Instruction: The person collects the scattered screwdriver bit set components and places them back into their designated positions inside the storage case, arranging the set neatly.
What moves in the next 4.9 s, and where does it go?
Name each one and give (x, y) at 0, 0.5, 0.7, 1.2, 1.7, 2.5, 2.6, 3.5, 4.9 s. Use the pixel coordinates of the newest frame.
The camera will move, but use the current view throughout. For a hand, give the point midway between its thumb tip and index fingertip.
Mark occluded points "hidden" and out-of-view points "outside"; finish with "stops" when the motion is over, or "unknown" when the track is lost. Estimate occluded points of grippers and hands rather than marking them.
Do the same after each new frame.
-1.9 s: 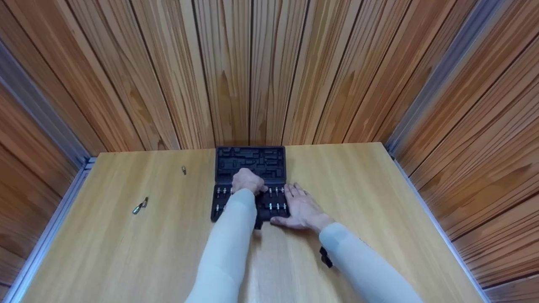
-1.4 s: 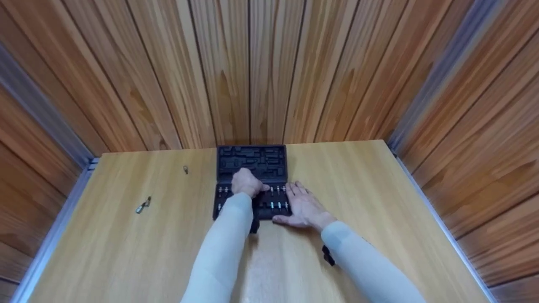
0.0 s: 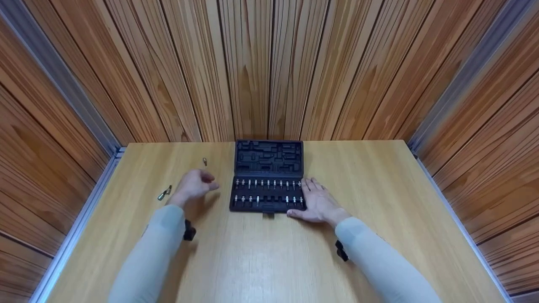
large silver socket bit: (162, 195) (162, 195) (162, 195) (162, 195) (162, 195) (164, 203) (164, 203) (166, 204) (183, 194)
left hand: (220, 182) (198, 186) (190, 187) (174, 193) (166, 198) (168, 203) (168, 202) (165, 203) (188, 197)

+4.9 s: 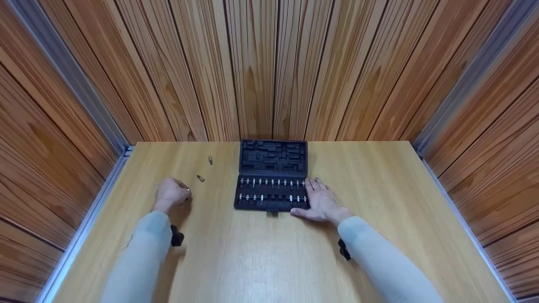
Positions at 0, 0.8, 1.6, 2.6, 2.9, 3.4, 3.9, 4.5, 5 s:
large silver socket bit: (189, 192) (211, 185) (226, 184) (257, 188) (265, 190) hidden hidden hidden hidden
left hand: (194, 194) (216, 186) (230, 185) (263, 190) (270, 193) (276, 197) (276, 197) (274, 196) (272, 195)

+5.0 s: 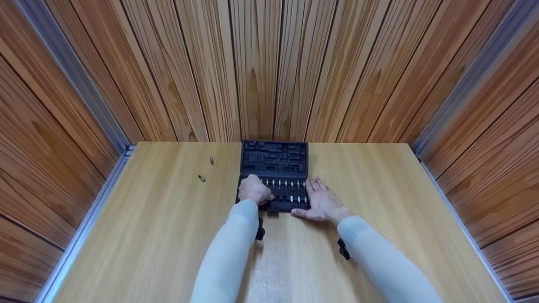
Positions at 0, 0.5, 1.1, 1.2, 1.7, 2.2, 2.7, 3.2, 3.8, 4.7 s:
left hand: (273, 195) (274, 196) (262, 185) (257, 182) (231, 170) (216, 161) stops

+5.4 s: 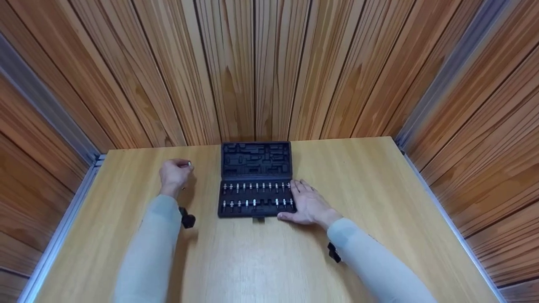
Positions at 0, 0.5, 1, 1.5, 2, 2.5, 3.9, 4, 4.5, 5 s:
small dark-tipped socket bit: (190, 165) (197, 172) (211, 176) (227, 183) (241, 188) (253, 194) hidden hidden hidden (262, 203)
left hand: (195, 165) (202, 173) (215, 177) (232, 183) (247, 190) (259, 196) (266, 200) (265, 201) (267, 201) (263, 192)

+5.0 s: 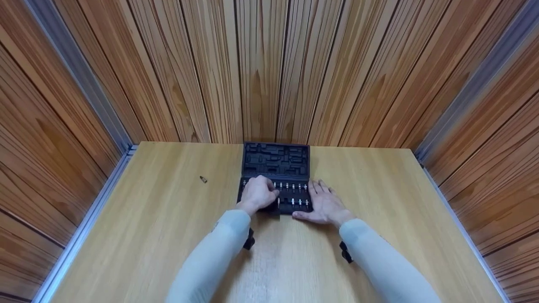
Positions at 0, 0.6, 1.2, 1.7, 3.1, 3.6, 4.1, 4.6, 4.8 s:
small dark-tipped socket bit: (204, 179) (204, 179) (204, 179) (204, 179) (205, 180) (207, 180) (209, 180) (211, 180) (215, 177)
left hand: (281, 192) (264, 186) (249, 183) (235, 181) (208, 180) (209, 183) (209, 183) (215, 182) (219, 179)

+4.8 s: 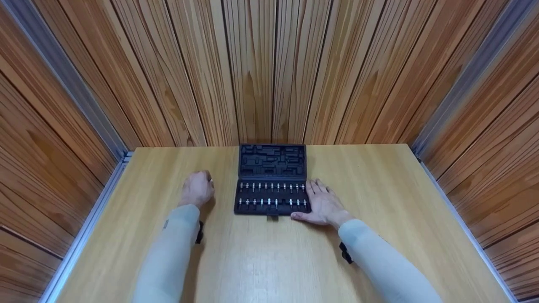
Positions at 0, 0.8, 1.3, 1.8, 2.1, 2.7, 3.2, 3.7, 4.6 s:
small dark-tipped socket bit: (211, 181) (230, 181) (241, 183) (256, 184) (263, 187) (276, 196) hidden hidden hidden
left hand: (216, 182) (234, 184) (244, 184) (260, 186) (268, 191) (281, 197) (284, 198) stops

